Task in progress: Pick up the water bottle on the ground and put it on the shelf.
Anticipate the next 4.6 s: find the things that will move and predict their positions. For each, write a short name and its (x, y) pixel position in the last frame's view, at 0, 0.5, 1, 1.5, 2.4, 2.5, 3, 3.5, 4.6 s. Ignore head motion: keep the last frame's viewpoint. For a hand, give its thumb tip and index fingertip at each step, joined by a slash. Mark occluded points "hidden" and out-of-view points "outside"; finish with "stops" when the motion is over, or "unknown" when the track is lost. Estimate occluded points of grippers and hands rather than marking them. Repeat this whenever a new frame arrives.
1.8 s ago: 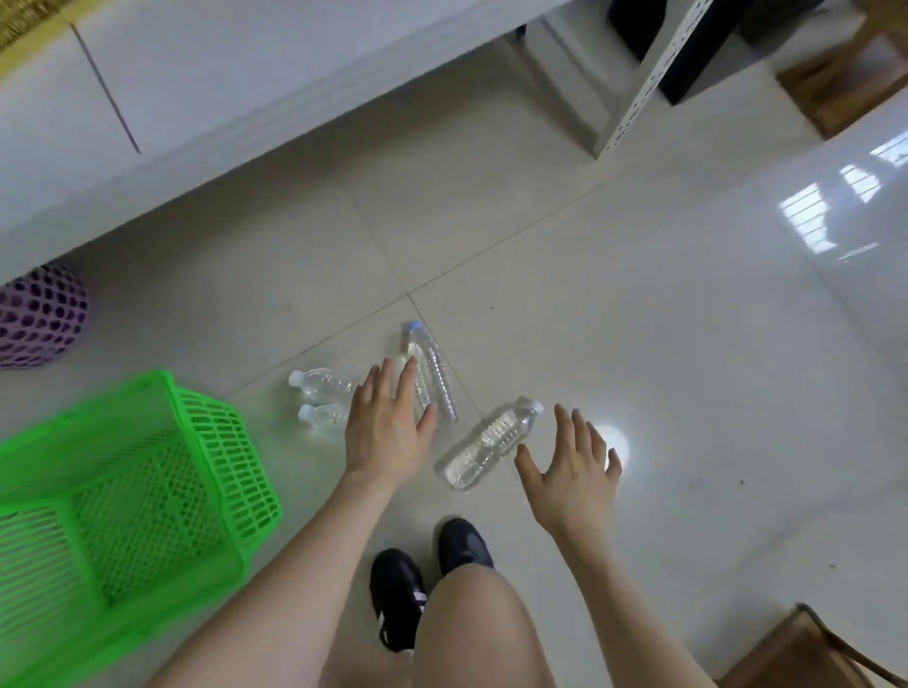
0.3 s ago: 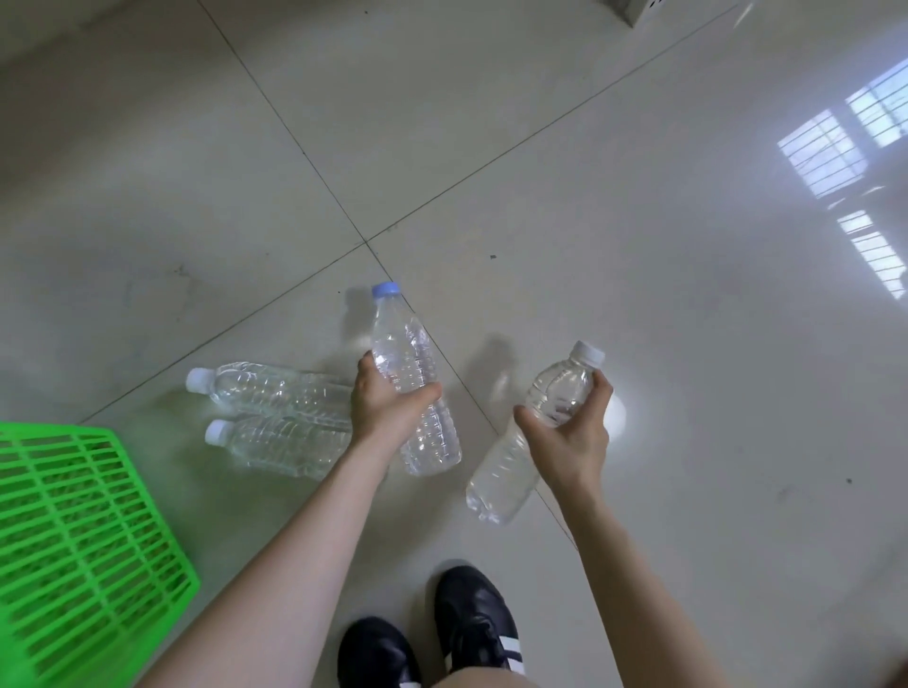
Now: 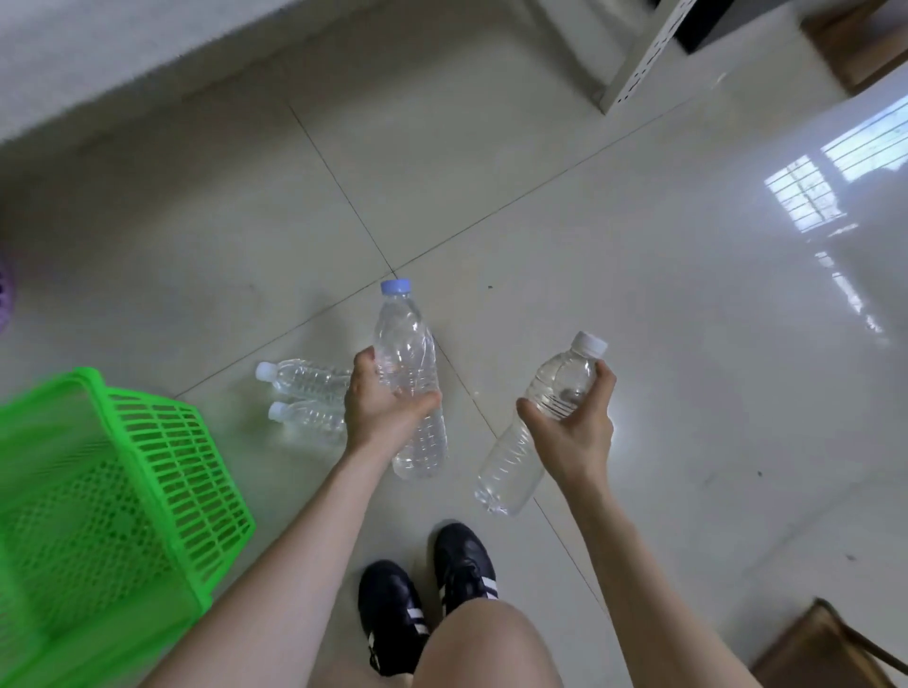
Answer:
clear water bottle with blue cap: (409, 380) (209, 483) hidden hidden hidden hidden hidden hidden hidden
clear water bottle with white cap: (541, 424) (790, 486) hidden hidden hidden hidden hidden hidden hidden
left hand: (438, 392)/(391, 353) (360, 517)/(117, 372) unknown
right hand: (525, 405)/(578, 364) (698, 416)/outside unknown

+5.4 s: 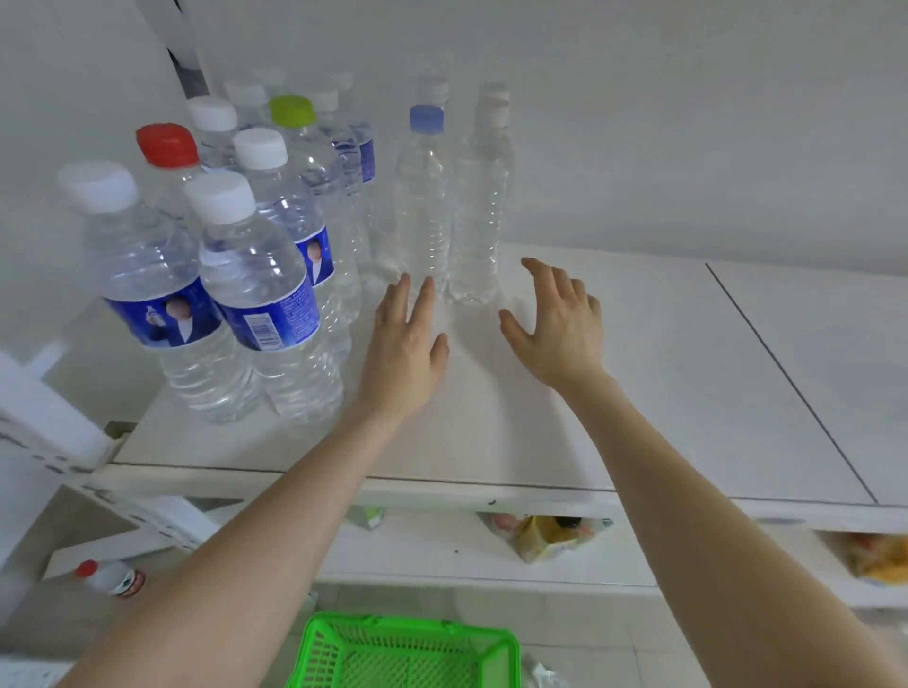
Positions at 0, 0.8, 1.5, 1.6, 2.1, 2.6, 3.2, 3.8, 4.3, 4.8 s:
left hand: (438, 337)/(422, 282) outside/(474, 614) outside outside outside outside outside outside outside outside
right hand: (505, 312)/(529, 265) outside/(644, 650) outside outside outside outside outside outside outside outside

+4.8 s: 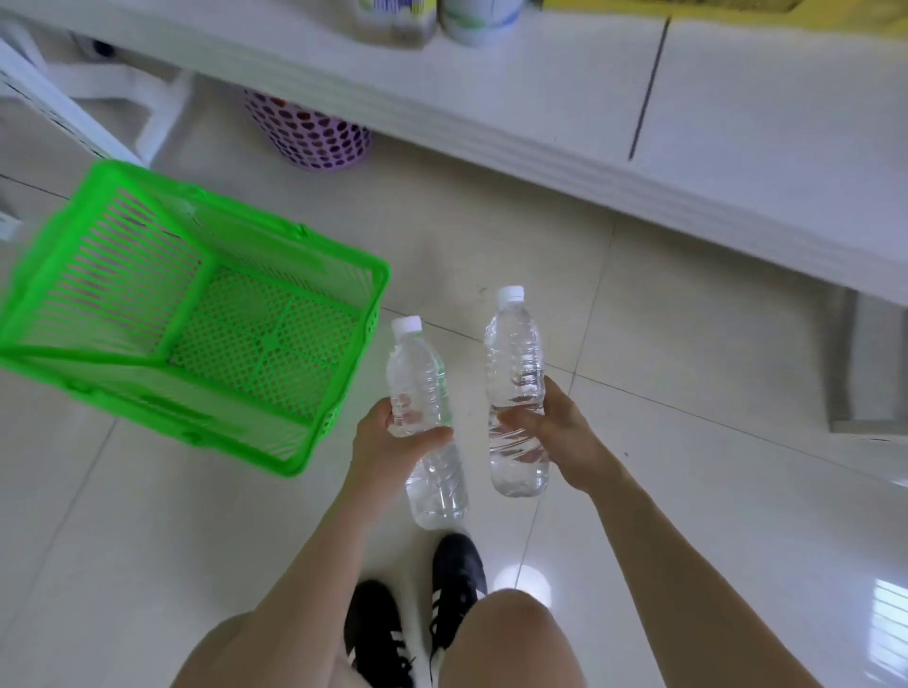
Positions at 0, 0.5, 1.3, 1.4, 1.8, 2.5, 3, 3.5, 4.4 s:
clear ribbed water bottle with white cap: (426, 423) (241, 442) hidden hidden hidden hidden hidden hidden hidden
clear ribbed water bottle with white cap: (515, 393) (667, 308) hidden hidden hidden hidden hidden hidden hidden
left hand: (451, 435)/(423, 408) (384, 493)/(295, 386) unknown
right hand: (500, 419)/(504, 389) (605, 426)/(585, 295) unknown

